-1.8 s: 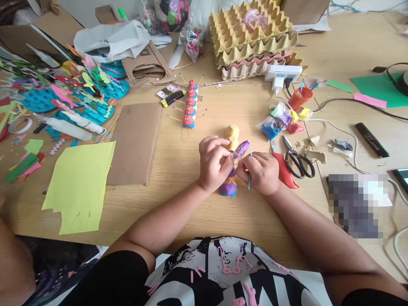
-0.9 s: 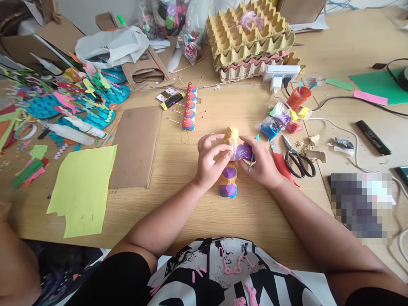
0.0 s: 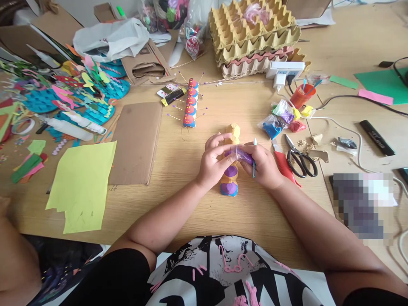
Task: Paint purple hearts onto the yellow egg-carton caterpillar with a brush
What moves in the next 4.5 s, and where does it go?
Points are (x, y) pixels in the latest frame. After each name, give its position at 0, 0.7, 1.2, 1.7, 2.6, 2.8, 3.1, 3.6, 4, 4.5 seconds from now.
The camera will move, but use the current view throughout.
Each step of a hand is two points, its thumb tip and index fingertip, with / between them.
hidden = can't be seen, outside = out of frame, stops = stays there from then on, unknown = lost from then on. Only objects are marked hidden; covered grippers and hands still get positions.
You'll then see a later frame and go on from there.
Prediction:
plastic bag of purple clay: (243, 154) (242, 158) (242, 157) (253, 145) (246, 147) (243, 148) (247, 150) (246, 152) (246, 153) (245, 155)
thin blue sculpting tool: (254, 160) (252, 163) (252, 164) (263, 157) (262, 152) (259, 153) (260, 155) stops
small piece of purple clay: hidden hidden hidden (217, 135) (222, 132) (224, 135) (229, 137) (226, 143) (226, 138) (226, 143)
left hand: (238, 153)/(237, 146) (236, 153)/(236, 151) (237, 152)/(236, 150) (221, 144)/(215, 133) (239, 155)/(221, 130) (238, 153)/(225, 133) (239, 156)/(228, 135) (238, 154)/(227, 142) (237, 153)/(226, 137) (238, 155)/(227, 143)
right hand: (235, 160)/(234, 150) (231, 166)/(232, 149) (234, 164)/(233, 154) (247, 147)/(250, 138) (237, 154)/(243, 140) (236, 156)/(239, 144) (237, 155)/(241, 147) (239, 151)/(241, 155) (240, 151)/(238, 155) (242, 147)/(241, 151)

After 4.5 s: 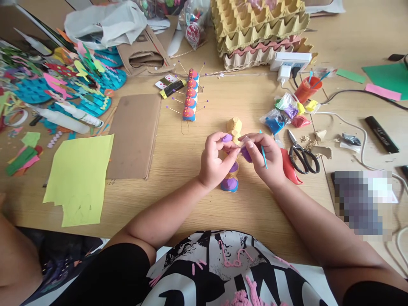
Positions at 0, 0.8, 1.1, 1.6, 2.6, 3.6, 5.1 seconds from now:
plastic bag of purple clay: (247, 150) (246, 147) (246, 149) (247, 150) (252, 143) (254, 140) hidden
thin blue sculpting tool: (263, 151) (261, 154) (262, 153) (262, 151) (263, 151) (277, 156) (261, 154)
small piece of purple clay: (227, 138) (226, 138) (224, 136) (225, 131) hidden hidden (234, 148)
left hand: (240, 150)/(228, 137) (240, 150)/(227, 137) (237, 148)/(226, 137) (239, 149)/(225, 131) (223, 142)/(238, 145) (232, 142)/(236, 135) (243, 151)/(242, 141)
right hand: (245, 142)/(243, 146) (240, 147)/(242, 150) (244, 142)/(244, 148) (246, 139)/(247, 148) (244, 142)/(241, 144) (261, 131)/(254, 155) (241, 146)/(241, 154)

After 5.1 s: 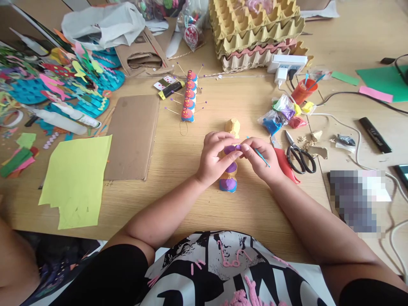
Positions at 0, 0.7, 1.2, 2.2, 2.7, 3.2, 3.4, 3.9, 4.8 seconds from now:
small piece of purple clay: (233, 149) (234, 147) (234, 147) (237, 148) (239, 146) (236, 144) (236, 148) (239, 136) (235, 144)
left hand: (241, 152)/(241, 141) (239, 149)/(241, 141) (239, 149)/(240, 144) (239, 150)/(236, 152) (238, 145)/(237, 149) (235, 142)/(233, 150) (236, 144)/(232, 153) (220, 134)/(226, 129) (229, 143)/(228, 145)
right hand: (239, 147)/(239, 154) (241, 143)/(243, 161) (238, 146)/(240, 156) (244, 143)/(245, 163) (243, 142)/(245, 155) (238, 145)/(242, 153) (238, 146)/(242, 156) (241, 138)/(241, 144) (236, 145)/(239, 149)

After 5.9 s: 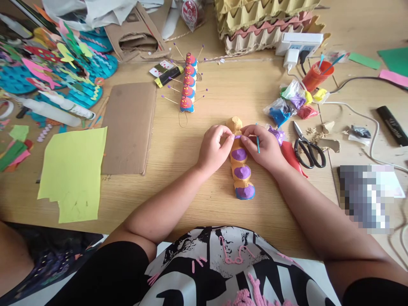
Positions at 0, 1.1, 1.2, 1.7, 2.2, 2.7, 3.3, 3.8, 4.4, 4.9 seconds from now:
thin blue sculpting tool: (258, 143) (259, 142) (259, 142) (257, 144) (261, 142) (260, 143) (268, 139) (269, 139) stops
left hand: (231, 135)/(230, 138) (234, 135)/(230, 137) (234, 135)/(233, 136) (234, 135)/(237, 136) (235, 137)/(237, 136) (234, 139)/(238, 136) (236, 136)/(239, 132) (238, 136)/(241, 132) (238, 137)/(243, 133) (236, 130)/(233, 127)
right hand: (238, 137)/(244, 139) (238, 137)/(245, 138) (238, 138)/(246, 138) (240, 140)/(243, 139) (243, 136)/(247, 135) (237, 142)/(248, 143) (244, 139)/(260, 139) (245, 138)/(260, 140) (245, 137)/(261, 141) (249, 135)/(263, 140)

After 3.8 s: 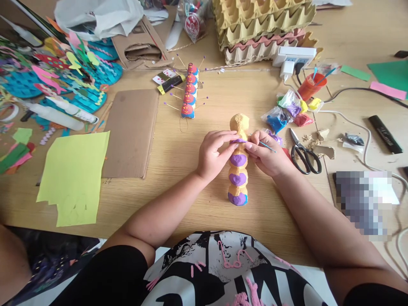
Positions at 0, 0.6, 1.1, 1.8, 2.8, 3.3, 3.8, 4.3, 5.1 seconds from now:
thin blue sculpting tool: (266, 146) (267, 148) (268, 147) (267, 149) (267, 150) (267, 149) (269, 147) (262, 151) (260, 152)
left hand: (236, 143)/(239, 139) (236, 143)/(241, 140) (234, 137)/(232, 133) (236, 138)/(242, 143) (236, 141)/(242, 144) (232, 136)/(240, 144) (229, 135)/(239, 144) (235, 140)/(241, 144) (243, 138)/(239, 143)
right hand: (243, 145)/(258, 147) (243, 144)/(258, 147) (247, 142)/(260, 147) (246, 145)/(256, 148) (247, 144)/(256, 147) (247, 144)/(255, 146) (252, 135)/(247, 145) (244, 144)/(240, 148) (241, 144)/(241, 150)

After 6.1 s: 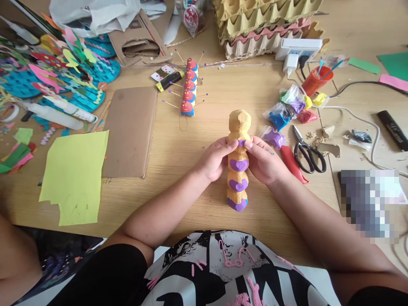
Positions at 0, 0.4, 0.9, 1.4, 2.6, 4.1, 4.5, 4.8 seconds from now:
left hand: (241, 136)/(241, 144) (236, 134)/(238, 141) (238, 134)/(236, 144) (232, 130)/(237, 140) (238, 136)/(236, 143) (238, 138)/(234, 143) (238, 138)/(237, 147) (234, 133)/(238, 143)

